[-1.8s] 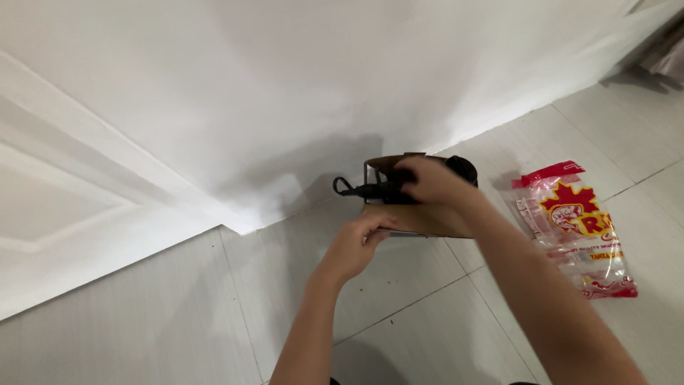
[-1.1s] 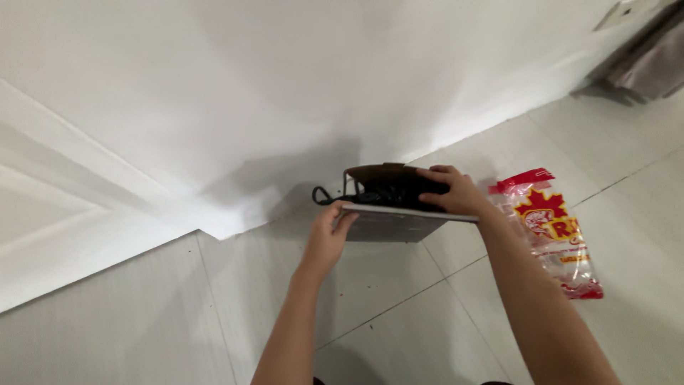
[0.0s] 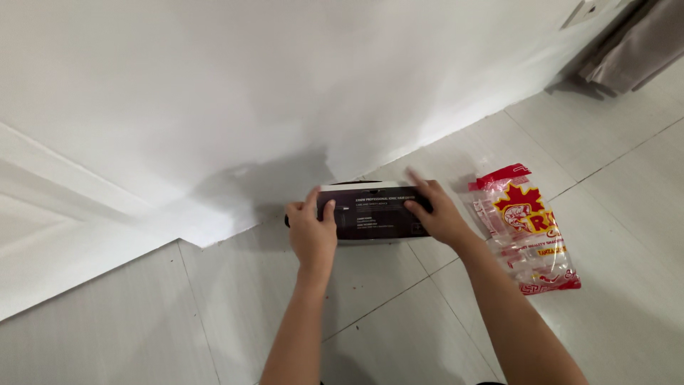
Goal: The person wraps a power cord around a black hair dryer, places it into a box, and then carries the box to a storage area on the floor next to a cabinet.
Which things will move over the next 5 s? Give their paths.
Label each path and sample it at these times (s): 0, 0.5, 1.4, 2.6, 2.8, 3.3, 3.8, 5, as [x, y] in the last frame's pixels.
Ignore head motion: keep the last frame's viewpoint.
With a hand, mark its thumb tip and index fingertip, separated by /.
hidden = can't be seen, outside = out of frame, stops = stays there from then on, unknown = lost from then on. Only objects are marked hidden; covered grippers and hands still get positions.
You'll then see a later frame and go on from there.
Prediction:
dark purple cardboard box: [374, 213] [371, 218] [365, 223] [226, 309] [199, 333] outside outside outside
left hand: [331, 203]/[316, 189] [330, 207]/[321, 197] [308, 202]/[298, 200] [96, 365]/[111, 344] outside/[90, 384] outside outside outside
right hand: [407, 205]/[408, 169] [394, 260]/[398, 184] [379, 255]/[359, 191] [268, 318]/[219, 230] [245, 335]/[187, 249] outside/[56, 326] outside outside

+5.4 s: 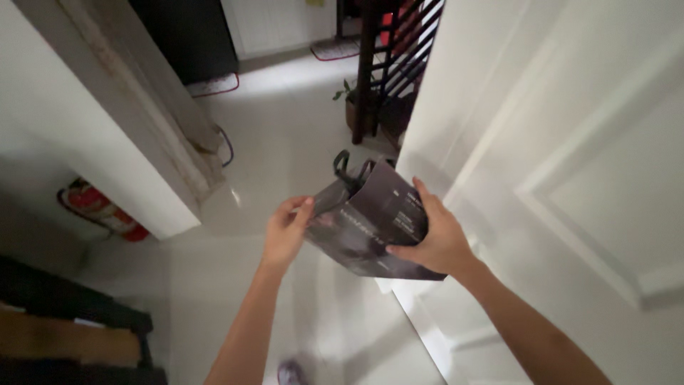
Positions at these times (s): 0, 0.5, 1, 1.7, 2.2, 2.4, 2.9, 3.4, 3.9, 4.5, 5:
dark purple cardboard box: [372, 226] [314, 186] [282, 144] [311, 130] [341, 150] [349, 160] [343, 205] [366, 232] [390, 249] [407, 248] [404, 235]
left hand: [309, 202]/[311, 201] [266, 159]/[272, 162] [243, 125]/[252, 130] [286, 111]/[294, 117] [331, 125]/[337, 132] [341, 131]/[348, 138] [356, 170]/[362, 181] [377, 202]/[384, 216] [389, 219]/[400, 236] [403, 237]/[411, 243] [394, 251]/[407, 237]
right hand: [390, 250]/[417, 174] [322, 204]/[344, 142] [282, 154]/[306, 101] [307, 141]/[343, 105] [329, 159]/[374, 133] [336, 169]/[383, 154] [330, 214]/[376, 210] [353, 233]/[397, 238] [376, 252]/[419, 258] [387, 248]/[423, 250] [369, 255]/[404, 241]

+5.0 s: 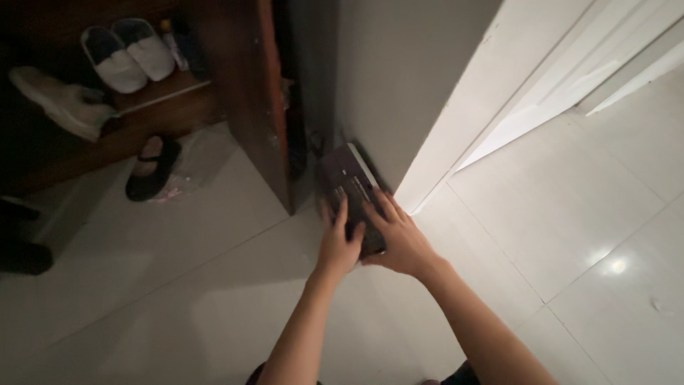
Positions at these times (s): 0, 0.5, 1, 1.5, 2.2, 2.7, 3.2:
dark purple cardboard box: [351, 198] [353, 197] [350, 183] [353, 169] [348, 181] [356, 207] [356, 207]
left hand: [363, 223]/[344, 194] [380, 265]/[354, 200] [370, 245]/[353, 200] [358, 245]/[347, 208] [358, 248]/[342, 216] [372, 254]/[365, 225] [438, 290]/[439, 259]
right hand: [365, 265]/[366, 202] [379, 265]/[367, 206] [381, 243]/[366, 207] [381, 220]/[367, 187] [373, 247]/[366, 204] [388, 265]/[385, 233] [439, 297]/[440, 255]

